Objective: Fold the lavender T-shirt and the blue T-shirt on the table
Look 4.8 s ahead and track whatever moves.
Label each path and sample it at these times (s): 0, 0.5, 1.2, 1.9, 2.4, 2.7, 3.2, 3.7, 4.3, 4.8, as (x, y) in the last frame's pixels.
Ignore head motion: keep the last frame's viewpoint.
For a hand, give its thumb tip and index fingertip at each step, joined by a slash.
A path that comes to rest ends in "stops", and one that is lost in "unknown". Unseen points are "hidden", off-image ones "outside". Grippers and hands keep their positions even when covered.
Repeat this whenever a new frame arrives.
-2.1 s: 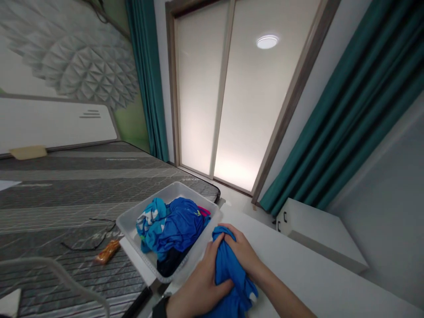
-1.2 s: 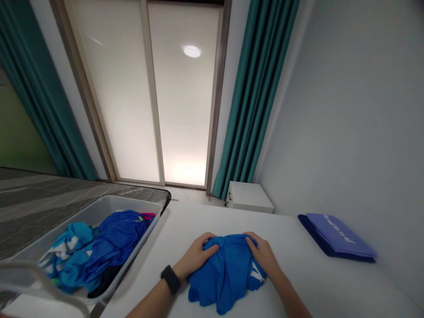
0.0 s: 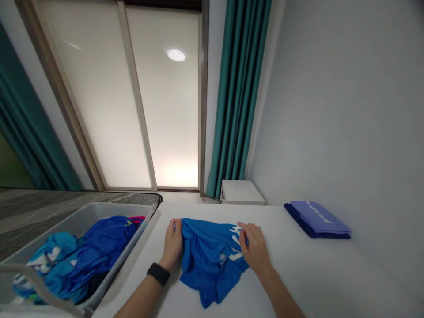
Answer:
blue T-shirt with white logos: (212, 256) (207, 241) (211, 237) (219, 234) (222, 237) (222, 239) (222, 238) (224, 238) (222, 264) (224, 266)
left hand: (182, 218)/(184, 226) (172, 217)/(174, 217) (188, 223)/(190, 228) unknown
right hand: (241, 233)/(236, 225) (225, 244)/(222, 224) (223, 248)/(221, 252) (224, 241)/(220, 229) (247, 223)/(245, 226) (249, 222)/(247, 227) (248, 222)/(246, 227) (236, 247)/(233, 252) (226, 238)/(220, 232) (217, 253)/(211, 247)

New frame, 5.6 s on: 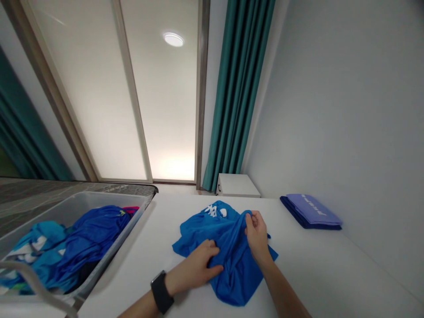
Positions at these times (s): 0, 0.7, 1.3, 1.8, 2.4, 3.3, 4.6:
blue T-shirt with white logos: (227, 246) (216, 237) (212, 234) (212, 189) (213, 245) (211, 197) (208, 239)
left hand: (222, 266)/(217, 265) (184, 209)/(184, 215) (183, 207)/(187, 209) (181, 162)/(187, 156) (190, 258)/(188, 262) (188, 196)/(191, 195) (175, 267)/(177, 272)
right hand: (247, 213)/(247, 218) (227, 226)/(227, 233) (236, 212)/(232, 215) unknown

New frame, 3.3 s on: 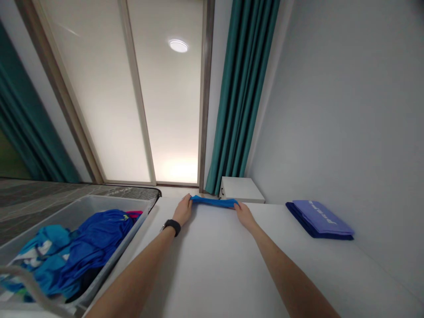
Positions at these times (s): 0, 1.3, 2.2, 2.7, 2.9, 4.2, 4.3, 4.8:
blue T-shirt with white logos: (215, 202) (211, 247) (217, 248) (216, 248) (216, 248) (218, 257) (217, 256) (221, 256)
left hand: (191, 200)/(195, 199) (178, 277)/(180, 281) (202, 238)/(203, 225) (192, 234)/(186, 221) (195, 235)/(193, 222) (206, 260)/(208, 240) (206, 252)/(208, 235) (195, 233)/(196, 220)
right hand: (234, 203)/(231, 206) (247, 283)/(238, 278) (234, 243)/(237, 228) (254, 242)/(260, 230) (251, 243)/(257, 231) (233, 253)/(231, 238) (224, 248)/(222, 232) (234, 244)/(233, 229)

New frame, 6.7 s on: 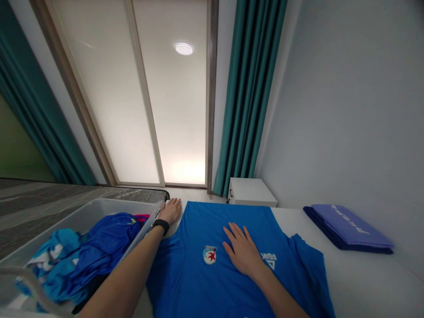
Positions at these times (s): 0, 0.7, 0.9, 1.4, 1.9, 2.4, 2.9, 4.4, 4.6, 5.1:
left hand: (180, 205)/(181, 200) (190, 211)/(191, 203) (188, 210)/(189, 203) (186, 209)/(186, 203) (201, 215)/(195, 207) (193, 215)/(187, 206) (192, 208)/(188, 201) (220, 217)/(217, 208) (224, 214)/(220, 206) (268, 218)/(267, 208)

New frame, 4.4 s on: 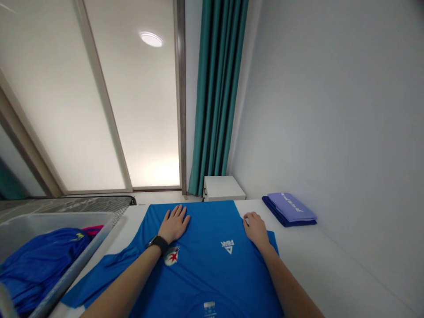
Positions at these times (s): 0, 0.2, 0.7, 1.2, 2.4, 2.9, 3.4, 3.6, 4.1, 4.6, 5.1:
left hand: (188, 217)/(186, 209) (192, 214)/(189, 206) (233, 212)/(233, 203) (234, 212)/(231, 204) (234, 213)/(231, 205) (233, 213)/(232, 205) (233, 212)/(232, 205) (233, 212)/(232, 205) (232, 211)/(229, 204) (230, 210)/(226, 202) (232, 210)/(232, 205)
right hand: (246, 220)/(245, 220) (243, 221)/(244, 222) (248, 219)/(243, 215) (255, 224)/(252, 219) (232, 202)/(231, 198) (239, 202)/(236, 198) (231, 200)/(227, 198) (231, 202)/(228, 197) (237, 198)/(236, 191) (237, 210)/(235, 202) (253, 219)/(249, 208)

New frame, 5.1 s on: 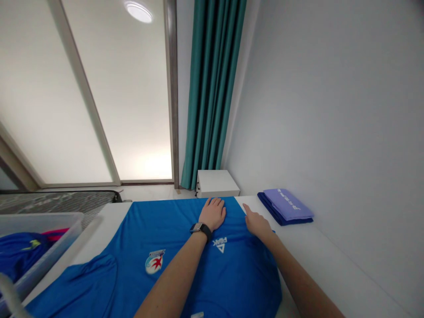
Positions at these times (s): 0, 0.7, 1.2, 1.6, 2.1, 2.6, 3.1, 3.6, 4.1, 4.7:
left hand: (225, 208)/(225, 202) (221, 208)/(221, 202) (220, 208)/(220, 201) (214, 207)/(214, 200) (164, 210)/(163, 200) (162, 208)/(160, 199) (166, 236)/(167, 220) (169, 221)/(170, 208) (168, 220)/(169, 209) (160, 254)/(165, 234)
right hand: (247, 217)/(243, 206) (255, 219)/(253, 214) (227, 226)/(227, 215) (226, 227)/(228, 214) (222, 229)/(225, 215) (220, 233)/(223, 218) unknown

